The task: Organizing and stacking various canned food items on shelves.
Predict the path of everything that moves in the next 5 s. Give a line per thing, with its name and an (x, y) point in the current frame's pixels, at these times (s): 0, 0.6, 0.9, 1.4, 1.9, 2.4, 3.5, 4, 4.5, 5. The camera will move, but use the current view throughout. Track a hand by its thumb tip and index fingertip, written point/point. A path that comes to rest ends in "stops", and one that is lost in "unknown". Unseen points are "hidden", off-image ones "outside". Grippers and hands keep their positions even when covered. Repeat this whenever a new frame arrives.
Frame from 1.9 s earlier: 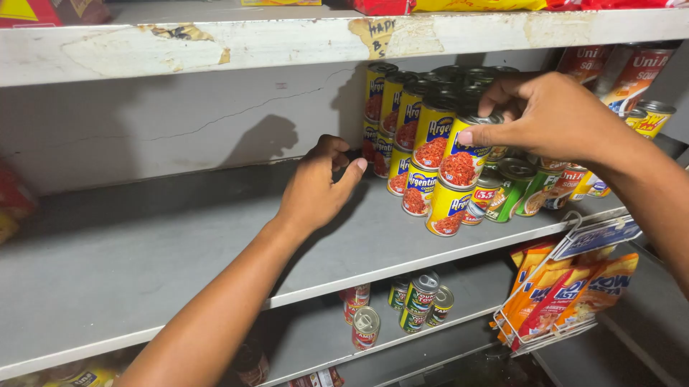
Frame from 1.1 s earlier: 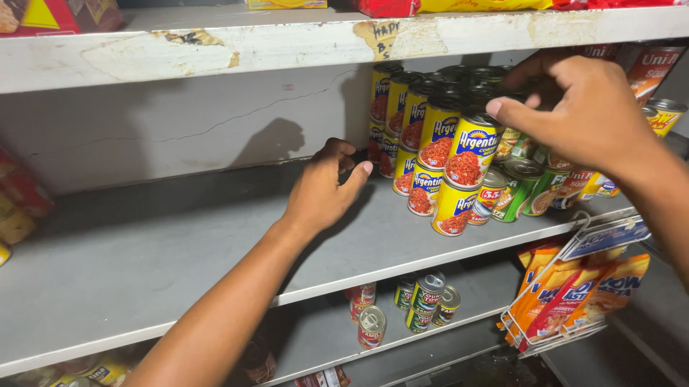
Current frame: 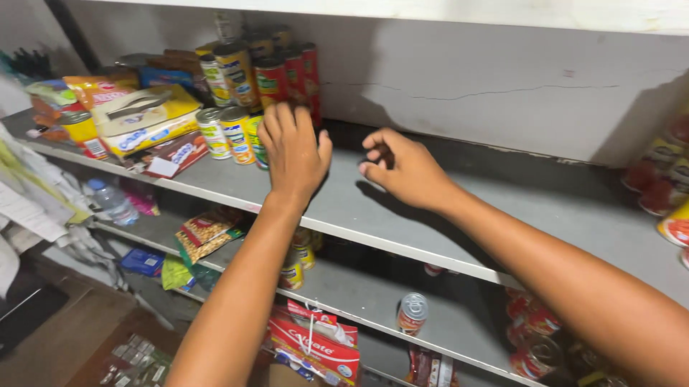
green Mega can with yellow lid: (256, 140) (256, 140) (256, 140) (256, 140) (256, 140) (261, 128) (257, 139) (243, 137) (242, 139) (371, 123)
red San Marino can: (271, 84) (271, 84) (272, 85) (303, 85) (307, 159) stops
red San Marino can: (294, 77) (294, 77) (294, 77) (294, 77) (294, 77) (296, 75) (327, 147) stops
yellow San Marino can: (282, 127) (282, 127) (282, 127) (282, 127) (282, 127) (282, 127) (282, 127) (279, 130) (352, 97) (536, 172)
left hand: (326, 135)/(306, 114) (287, 137)/(263, 114) (282, 137)/(262, 116) (272, 136)/(260, 121) (249, 135)/(242, 127) (276, 137)/(250, 124) (264, 156)/(247, 125) (263, 150)/(231, 137) (261, 150)/(227, 139) (369, 131)/(339, 109)
right hand: (364, 170)/(369, 148) (283, 97)/(288, 39) (273, 109)/(281, 58) (292, 89)/(317, 68) (294, 133)/(305, 120) (288, 83)/(302, 63) (292, 102)/(285, 92) (280, 128)/(286, 112) (367, 102)/(369, 67) (542, 183)/(526, 151)

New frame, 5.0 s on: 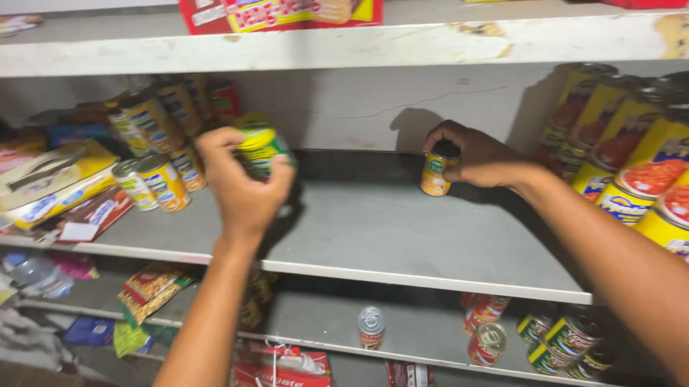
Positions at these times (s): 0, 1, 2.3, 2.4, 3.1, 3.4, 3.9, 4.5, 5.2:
green Mega can with yellow lid: (262, 153) (497, 139) (518, 141) stops
yellow San Marino can: (439, 169) (493, 179) (524, 173) (524, 172) (527, 167) (531, 167) (534, 164) (529, 167) (529, 167)
left hand: (276, 157)/(239, 141) (507, 155)/(494, 127) (514, 146)/(517, 121) (513, 152)/(519, 127) (515, 194)/(507, 185) (523, 187)/(516, 161) (533, 183)/(518, 164) (514, 183)/(496, 156) (265, 165)/(261, 145)
right hand: (449, 177)/(430, 150) (474, 198)/(493, 175) (509, 190)/(536, 167) (511, 190)/(537, 166) (506, 222)/(526, 192) (509, 223)/(526, 189) (511, 224)/(526, 189) (515, 228)/(527, 195) (426, 208)/(427, 176)

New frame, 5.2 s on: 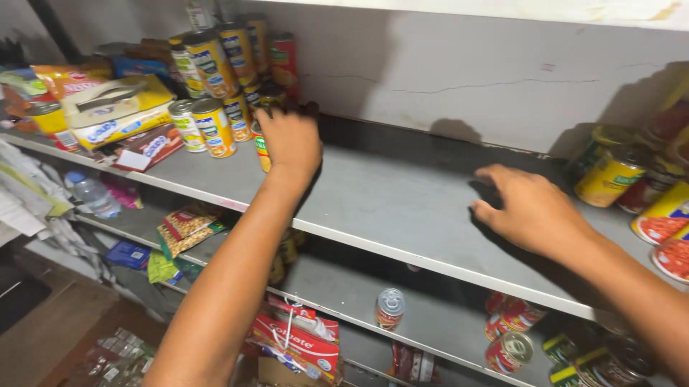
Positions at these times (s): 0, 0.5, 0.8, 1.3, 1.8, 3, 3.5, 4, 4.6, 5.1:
red San Marino can: (264, 151) (258, 134) (254, 124) hidden hidden (257, 146) (253, 150) stops
yellow San Marino can: (273, 99) (273, 99) (273, 99) (273, 99) (275, 91) (385, 146) (487, 177) (620, 213) (631, 218) (631, 221)
left hand: (307, 131)/(306, 110) (303, 140)/(288, 114) (293, 137)/(280, 113) (276, 132)/(260, 110) (280, 125)/(260, 109) (274, 152)/(246, 128) (278, 157)/(246, 137) (277, 162)/(243, 144) stops
right hand: (475, 209)/(482, 174) (328, 119)/(327, 91) (285, 99)/(285, 43) (276, 102)/(271, 74) (283, 100)/(277, 84) (392, 153)/(381, 119) (500, 185)/(479, 144) (643, 223)/(619, 179) (663, 222)/(638, 184) (671, 218)/(633, 191)

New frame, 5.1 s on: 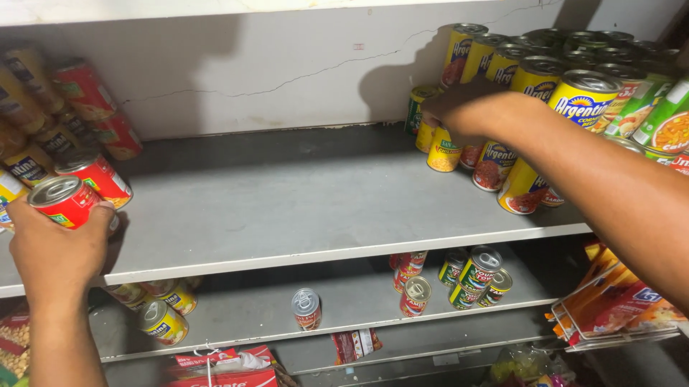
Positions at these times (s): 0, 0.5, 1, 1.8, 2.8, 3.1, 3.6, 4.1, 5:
red San Marino can: (67, 204) (100, 199) (174, 180) (229, 180) (482, 177) (492, 174) (491, 175) (490, 176) (481, 179)
red San Marino can: (99, 180) (99, 180) (95, 167) (195, 157) (452, 154) (460, 151) (463, 149) (462, 151) (453, 153)
yellow San Marino can: (445, 148) (443, 132) stops
left hand: (105, 211)/(47, 205) (133, 203)/(91, 188) (126, 184)/(60, 152) (208, 169)/(183, 154) (452, 178)/(442, 138) (463, 175)/(446, 138) (464, 175)/(441, 131) (461, 178)/(433, 126) (191, 155)/(134, 122)
right hand: (465, 137)/(439, 124) (417, 129)/(404, 105) (181, 216)/(182, 154) (216, 204)/(226, 163) (476, 196)/(513, 153) (483, 193)/(515, 158) (485, 193)/(514, 158) (488, 196)/(514, 160) (275, 183)/(276, 137)

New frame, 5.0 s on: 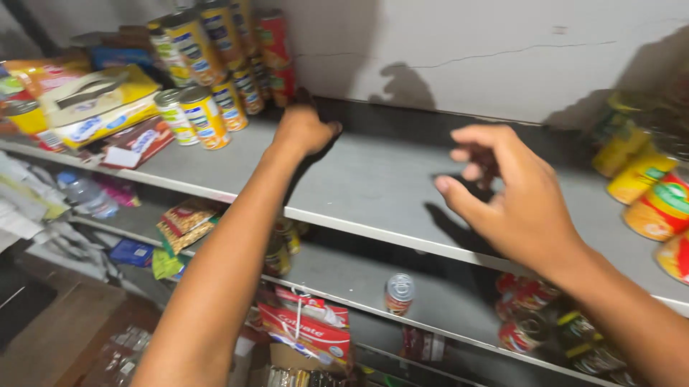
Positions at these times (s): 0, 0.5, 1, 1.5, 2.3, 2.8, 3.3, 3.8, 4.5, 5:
red San Marino can: (273, 39) (273, 39) (267, 33) (279, 40) (424, 74) (591, 109) (687, 114) outside outside outside
red San Marino can: (282, 84) (280, 81) (282, 82) (283, 82) (409, 134) (534, 167) (557, 164) stops
left hand: (340, 128)/(304, 87) (300, 86)/(251, 59) (286, 79)/(260, 67) (286, 86)/(269, 72) (411, 139)/(395, 118) (540, 182)/(530, 137) (546, 183)/(548, 141) stops
right hand: (442, 185)/(461, 138) (287, 75)/(283, 20) (261, 59)/(261, 8) (274, 51)/(289, 17) (412, 92)/(444, 54) (578, 122)/(636, 55) (660, 135)/outside (688, 122)/outside outside outside

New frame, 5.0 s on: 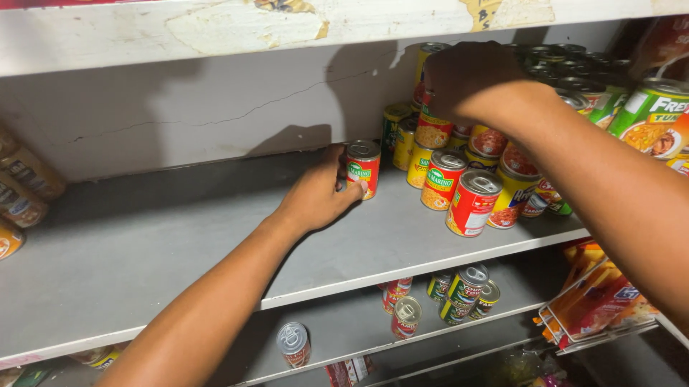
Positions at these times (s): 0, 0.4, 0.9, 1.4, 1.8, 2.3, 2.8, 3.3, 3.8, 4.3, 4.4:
red San Marino can: (433, 121) (438, 118) (478, 101) stops
red San Marino can: (362, 170) (365, 166) (453, 134) stops
left hand: (364, 189)/(353, 152) (374, 181)/(360, 146) (463, 144)/(446, 112) (468, 146)/(447, 128) (468, 149)/(447, 135) (460, 168)/(439, 150) (451, 184)/(431, 148) (449, 186)/(431, 156) (490, 217)/(458, 173) stops
right hand: (443, 108)/(441, 97) (447, 103)/(439, 89) (480, 88)/(470, 59) (493, 98)/(490, 83) (494, 101)/(497, 91) (499, 100)/(512, 92) (495, 104)/(496, 83) (476, 118)/(479, 118) (475, 126)/(472, 109) (474, 121)/(473, 106) (475, 119)/(472, 109)

